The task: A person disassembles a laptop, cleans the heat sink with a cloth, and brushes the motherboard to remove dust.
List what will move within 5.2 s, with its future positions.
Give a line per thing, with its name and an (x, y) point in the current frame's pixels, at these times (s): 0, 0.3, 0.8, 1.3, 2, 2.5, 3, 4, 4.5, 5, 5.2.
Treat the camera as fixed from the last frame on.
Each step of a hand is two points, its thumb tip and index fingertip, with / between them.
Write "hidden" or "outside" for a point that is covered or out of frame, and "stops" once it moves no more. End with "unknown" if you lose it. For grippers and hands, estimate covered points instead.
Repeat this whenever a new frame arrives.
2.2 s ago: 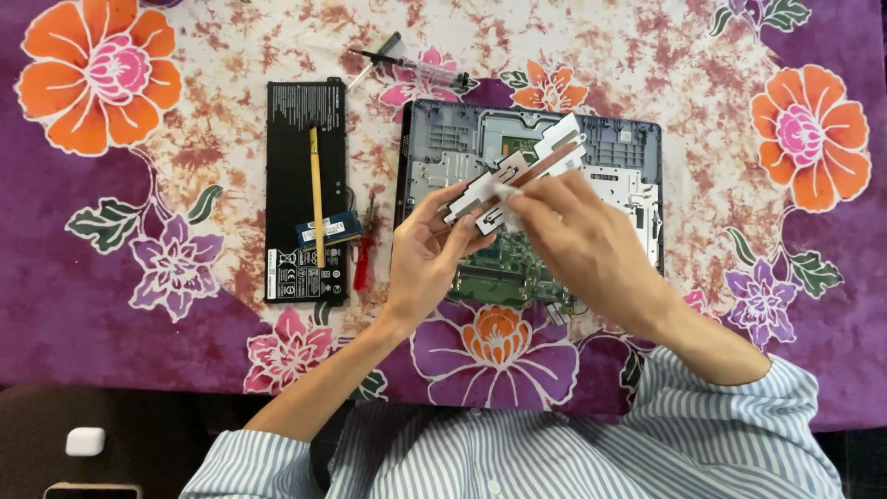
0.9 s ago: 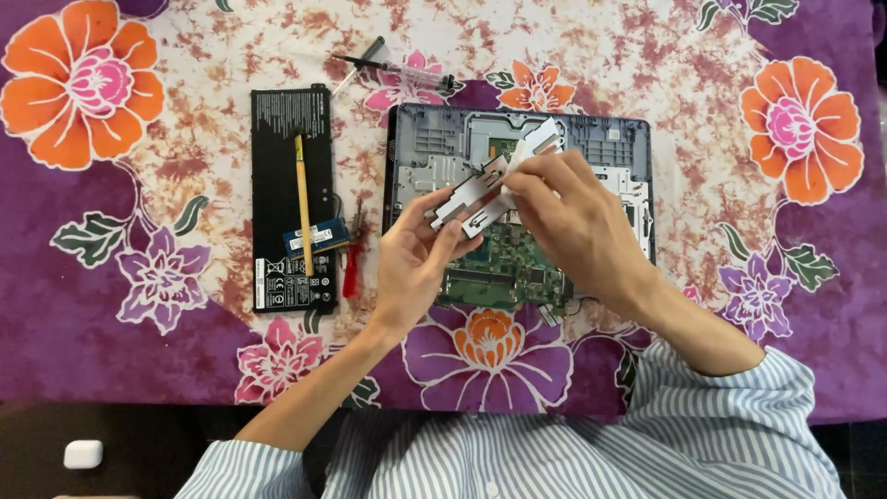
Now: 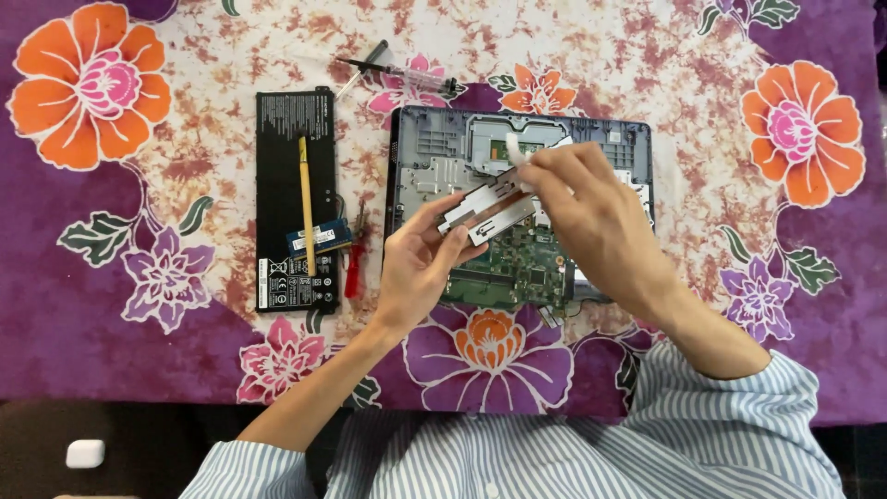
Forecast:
white cleaning cloth: (518, 158) (512, 166) (517, 153) (555, 132) (502, 180) (446, 234) (495, 219) (460, 220) (480, 189) (471, 184) (473, 183)
right hand: (551, 185)/(524, 175) (538, 200)/(509, 191) (542, 186)/(527, 164) (573, 155)/(564, 145) (544, 218)/(512, 195) (489, 254)/(455, 226) (533, 244)/(495, 215) (500, 227)/(469, 223) (524, 199)/(497, 192) (511, 216)/(483, 206) (516, 212)/(485, 203)

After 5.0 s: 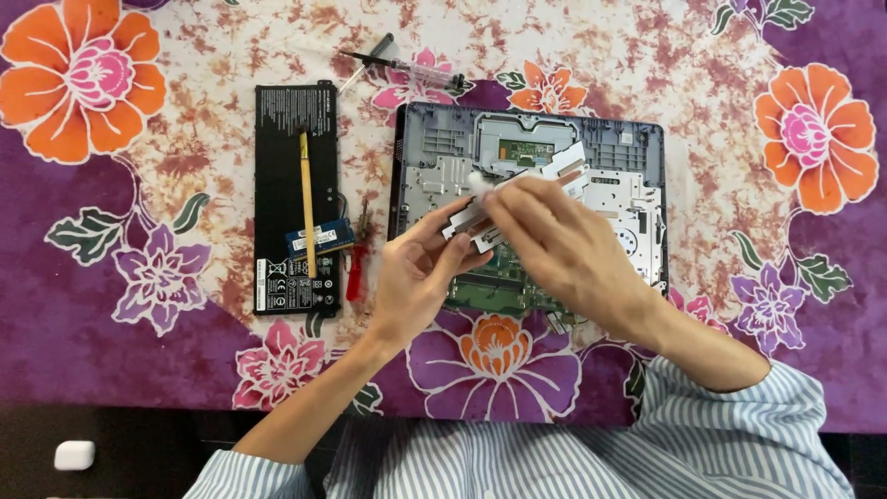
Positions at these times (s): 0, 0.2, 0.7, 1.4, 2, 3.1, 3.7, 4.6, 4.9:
metal heat sink with copper pipe: (514, 197) (512, 195) (510, 191) (507, 186) (519, 193) (516, 186) (505, 184) (488, 180) (483, 175)
white cleaning cloth: (481, 187) (484, 185) (499, 189) (505, 180) (495, 191) (464, 231) (492, 182) (505, 178) (488, 189)
left hand: (465, 241)/(470, 199) (465, 239)/(469, 196) (460, 240)/(464, 197) (458, 236)/(459, 193) (470, 246)/(467, 200) (465, 241)/(464, 201) (463, 252)/(445, 230) (460, 260)/(454, 193) (458, 253)/(450, 188)
right hand: (523, 220)/(493, 210) (528, 216)/(496, 207) (534, 221)/(506, 212) (534, 208)/(509, 203) (530, 221)/(503, 193) (499, 260)/(475, 232) (523, 225)/(500, 189) (540, 214)/(512, 180) (525, 220)/(488, 191)

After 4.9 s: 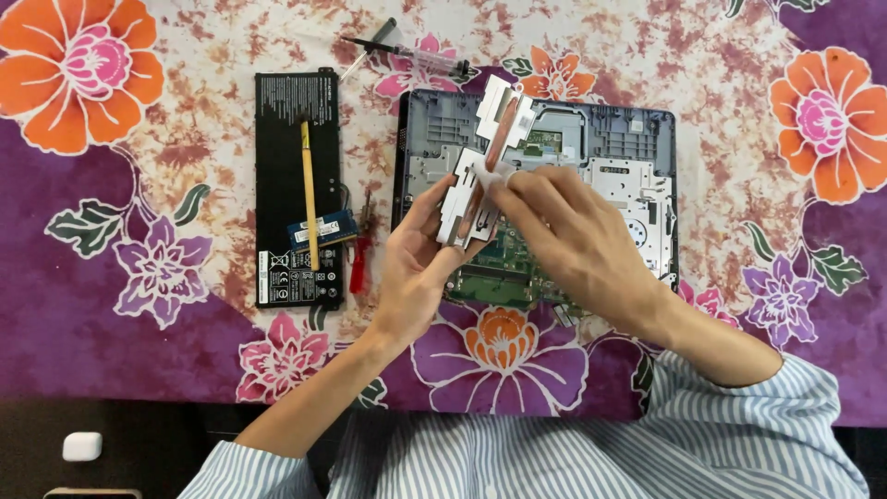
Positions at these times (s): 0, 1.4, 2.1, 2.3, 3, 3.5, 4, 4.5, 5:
metal heat sink with copper pipe: (488, 164) (497, 172) (508, 181) (513, 184) (508, 181) (531, 211) (540, 214) (547, 227) (540, 214)
white cleaning cloth: (493, 177) (524, 147) (548, 134) (569, 114) (563, 121) (526, 135) (553, 145) (594, 171) (644, 118)
left hand: (463, 245)/(455, 177) (467, 252)/(459, 185) (471, 258)/(471, 191) (473, 259)/(477, 194) (474, 254)/(490, 199) (484, 270)/(509, 220) (488, 273)/(508, 217) (488, 280)/(514, 223) (483, 270)/(507, 214)
right hand: (532, 210)/(494, 180) (598, 177)/(536, 150) (600, 162)/(556, 132) (596, 155)/(572, 127) (552, 191)/(530, 160) (548, 179)/(540, 153) (572, 172)/(571, 143) (592, 174)/(586, 158) (653, 140)/(644, 98)

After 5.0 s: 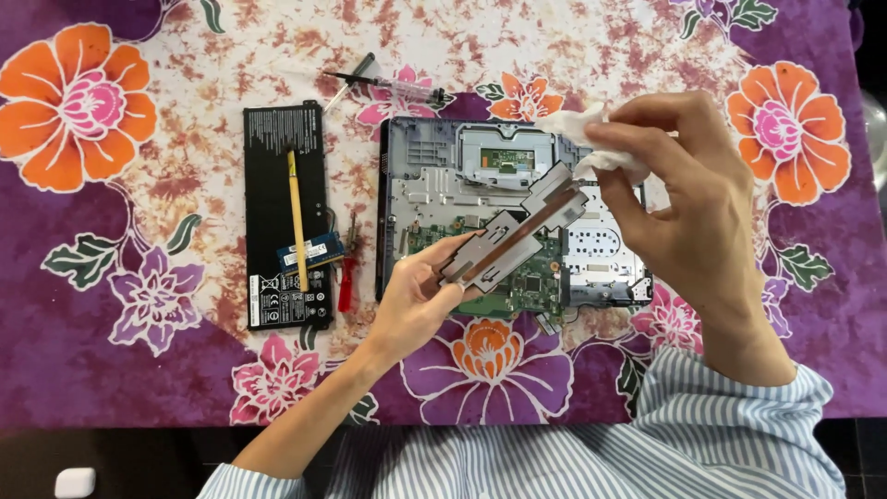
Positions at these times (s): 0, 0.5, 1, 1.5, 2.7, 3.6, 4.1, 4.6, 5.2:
metal heat sink with copper pipe: (514, 231) (508, 221) (511, 219) (509, 226) (498, 210) (496, 207) (490, 201) (492, 204) (480, 208)
white cleaning cloth: (596, 143) (577, 171) (566, 147) (512, 202) (477, 216) (461, 253) (493, 210) (513, 172) (451, 238)
left hand: (463, 286)/(484, 232) (457, 282)/(473, 228) (459, 280)/(474, 231) (463, 282)/(480, 236) (460, 272)/(470, 220) (455, 273)/(463, 223) (454, 271)/(460, 216) stops
right hand: (607, 161)/(594, 126) (576, 209)/(581, 163) (569, 175)/(578, 126) (551, 209)/(527, 190) (510, 226)/(489, 215) (485, 267)/(465, 265) (529, 229)/(508, 222) (539, 203)/(522, 187) (485, 242)/(451, 232)

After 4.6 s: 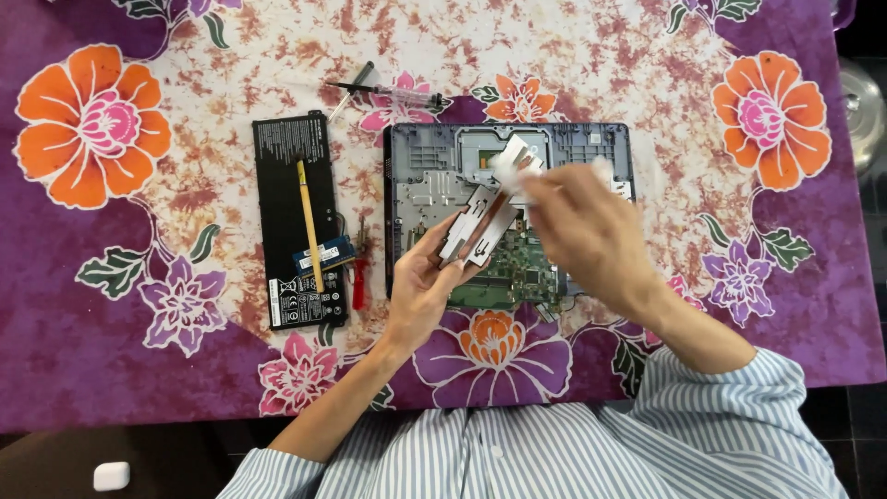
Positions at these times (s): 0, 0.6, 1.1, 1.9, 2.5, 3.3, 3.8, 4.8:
metal heat sink with copper pipe: (492, 202) (480, 207) (485, 208) (482, 210) (493, 215) (484, 209) (474, 204) (474, 204)
white cleaning cloth: (510, 175) (455, 237) (496, 177) (482, 189) (517, 155) (453, 246) (474, 224) (454, 253)
right hand: (535, 201)/(519, 188) (487, 239)/(456, 232) (525, 194)/(508, 186) (518, 194)/(501, 194) (538, 166)/(531, 162) (477, 256)/(459, 254) (503, 234)/(477, 226) (481, 266)/(451, 262)

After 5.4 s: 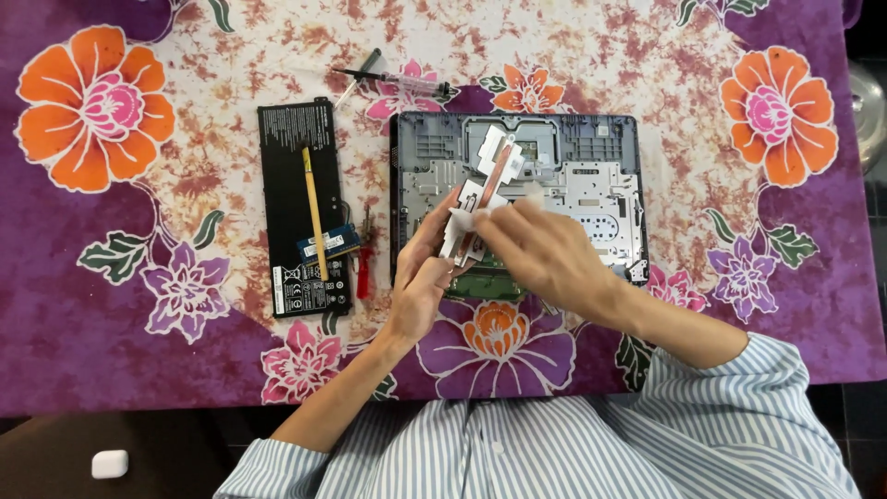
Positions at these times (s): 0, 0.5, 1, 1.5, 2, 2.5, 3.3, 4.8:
metal heat sink with copper pipe: (482, 195) (488, 200) (490, 200) (493, 201) (498, 201) (486, 195) (494, 238) (496, 255)
white cleaning cloth: (467, 220) (486, 193) (496, 176) (509, 160) (463, 231) (505, 198) (552, 231) (463, 219)
left hand: (450, 267)/(459, 198) (464, 266)/(463, 200) (466, 261)/(467, 196) (469, 266)/(471, 198) (471, 268)/(473, 204) (462, 260)/(457, 201) (445, 227)/(452, 187) (484, 265)/(485, 215)
right hand: (504, 232)/(478, 225) (513, 212)/(493, 202) (521, 204)/(509, 197) (537, 177)/(529, 166) (496, 242)/(467, 232) (532, 210)/(522, 210) (552, 272)/(529, 282) (495, 217)/(472, 214)

